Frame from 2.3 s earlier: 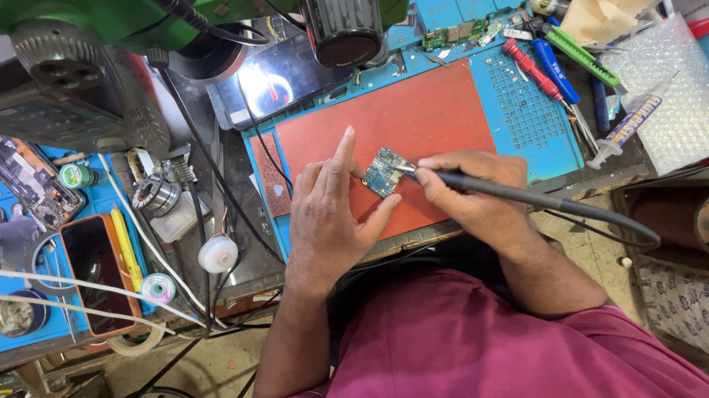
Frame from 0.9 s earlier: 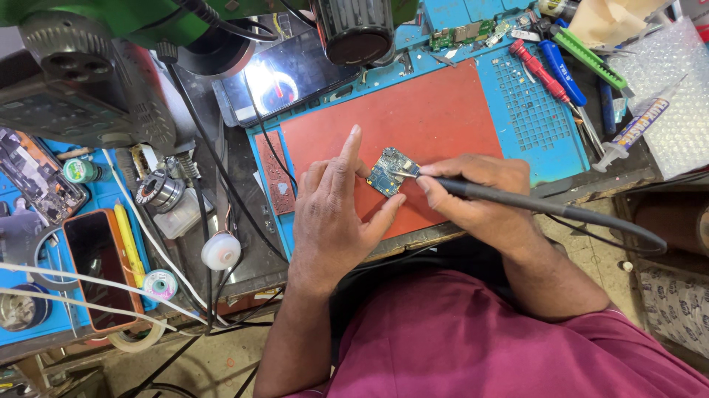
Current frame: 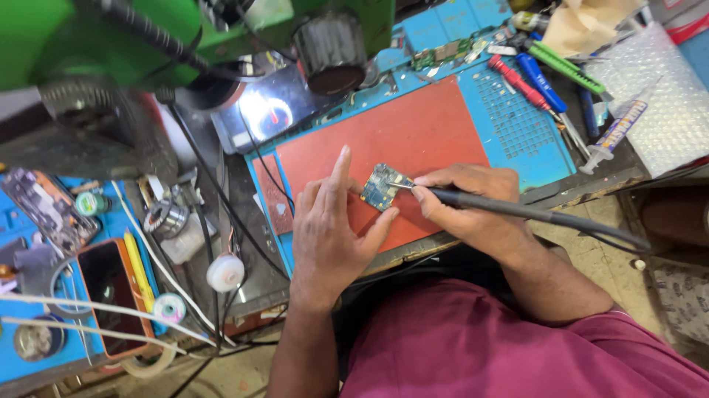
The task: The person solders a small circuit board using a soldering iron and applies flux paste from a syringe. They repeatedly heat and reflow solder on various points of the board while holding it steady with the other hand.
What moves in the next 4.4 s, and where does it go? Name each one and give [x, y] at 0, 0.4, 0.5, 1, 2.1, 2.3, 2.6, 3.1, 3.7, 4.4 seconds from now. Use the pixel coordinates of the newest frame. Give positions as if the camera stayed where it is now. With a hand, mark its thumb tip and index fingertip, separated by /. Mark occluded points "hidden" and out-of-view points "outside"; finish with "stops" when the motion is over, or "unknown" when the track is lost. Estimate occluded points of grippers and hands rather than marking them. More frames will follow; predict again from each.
small blue L-shaped circuit board: [383, 187] [394, 190] [395, 192] [397, 194] [395, 198] [396, 198] [386, 199] stops
black corded soldering iron: [476, 202] [484, 211] [489, 211] [492, 217] [493, 214] [492, 216] [481, 215] [484, 215] [482, 215] [485, 208]
left hand: [393, 213]/[343, 148] [399, 215]/[349, 149] [400, 216]/[352, 150] [392, 217]/[355, 156] [389, 221]/[354, 158] [388, 221]/[352, 157] [383, 223]/[347, 160] stops
right hand: [418, 191]/[422, 180] [424, 200]/[424, 189] [424, 204]/[423, 194] [435, 215]/[429, 203] [434, 219]/[425, 203] [433, 219]/[424, 205] [429, 217]/[423, 203] [427, 217]/[420, 202] stops

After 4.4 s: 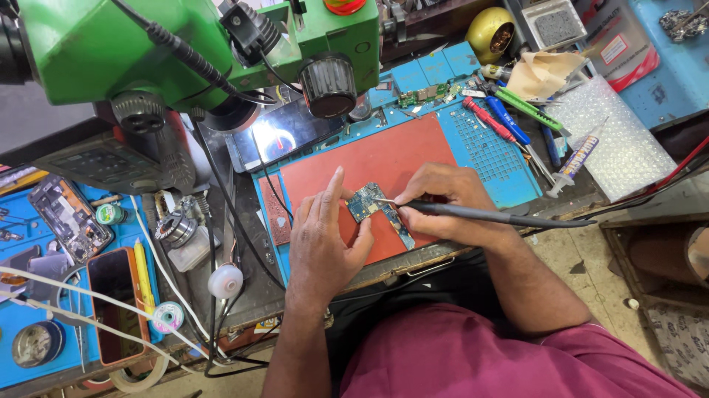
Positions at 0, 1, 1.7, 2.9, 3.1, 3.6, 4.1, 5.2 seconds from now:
small blue L-shaped circuit board: [369, 202] [372, 201] [372, 201] [371, 188] stops
right hand: [404, 215]/[401, 202] [405, 216]/[402, 203] [405, 219]/[401, 205] [406, 203]/[403, 193] [402, 202]/[401, 193] stops

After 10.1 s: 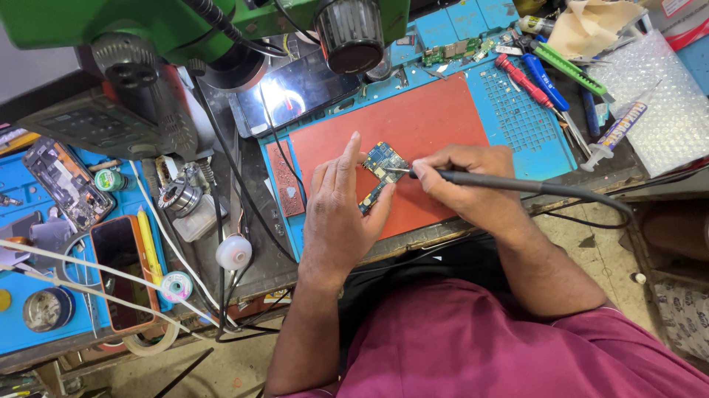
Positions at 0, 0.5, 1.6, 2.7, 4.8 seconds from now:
black corded soldering iron: [476, 179] [480, 177] [482, 179] [489, 179] [502, 177]
left hand: [388, 189]/[354, 134] [389, 190]/[355, 133] [390, 192]/[355, 135] [413, 218]/[376, 155] unknown
right hand: [421, 166]/[421, 162] [425, 166]/[425, 161] [425, 168]/[426, 163] [428, 169]/[428, 165] [440, 167]/[439, 165]

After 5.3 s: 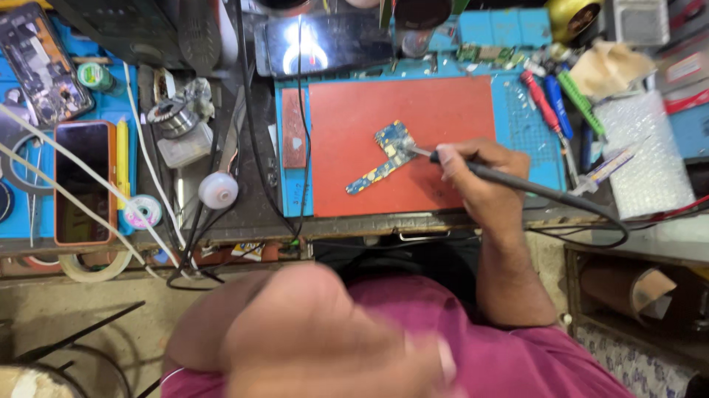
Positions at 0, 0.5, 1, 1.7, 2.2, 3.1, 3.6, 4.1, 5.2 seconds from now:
black corded soldering iron: [496, 177] [490, 173] [485, 174] [486, 167] [487, 167] [484, 170] [482, 175] [491, 183] [470, 189]
left hand: [463, 343]/[466, 374] [394, 181]/[377, 107] [392, 170]/[376, 103] [391, 170]/[376, 107] [392, 170]/[378, 107] [392, 169]/[382, 112] [393, 168]/[385, 115] [393, 169]/[384, 113] [386, 167]/[378, 109]
right hand: [447, 152]/[445, 150] [437, 156]/[445, 143] [425, 152]/[429, 144] [427, 147]/[431, 144] [429, 146]/[432, 144] [427, 147]/[432, 146] [428, 150]/[431, 148] [440, 153]/[438, 150] [423, 168]/[425, 153]

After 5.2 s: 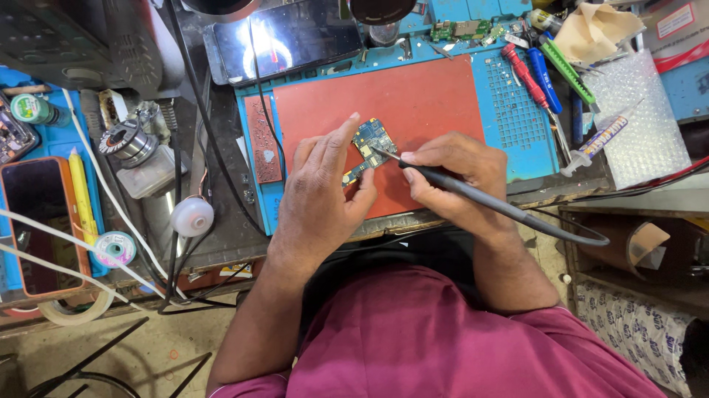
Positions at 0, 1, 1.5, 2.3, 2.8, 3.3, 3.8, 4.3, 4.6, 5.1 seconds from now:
small blue L-shaped circuit board: [374, 145] [375, 143] [378, 144] [380, 148] [389, 164] [372, 148] [373, 146] [368, 145] stops
black corded soldering iron: [463, 189] [466, 187] [470, 189] [477, 193] [485, 185] [493, 171] [475, 174] [468, 169] [466, 167] [466, 160]
left hand: [371, 174]/[354, 113] [371, 172]/[357, 115] [371, 174]/[361, 117] [379, 175]/[362, 121] [370, 187]/[376, 113] [375, 165]/[346, 81] [378, 174]/[335, 103] [376, 176]/[340, 108] stops
right hand: [411, 170]/[410, 155] [413, 171]/[412, 153] [415, 171]/[414, 154] [424, 168]/[423, 153] [431, 165]/[432, 149] [447, 152]/[455, 133] [411, 155]/[415, 144] [405, 151]/[409, 139] stops

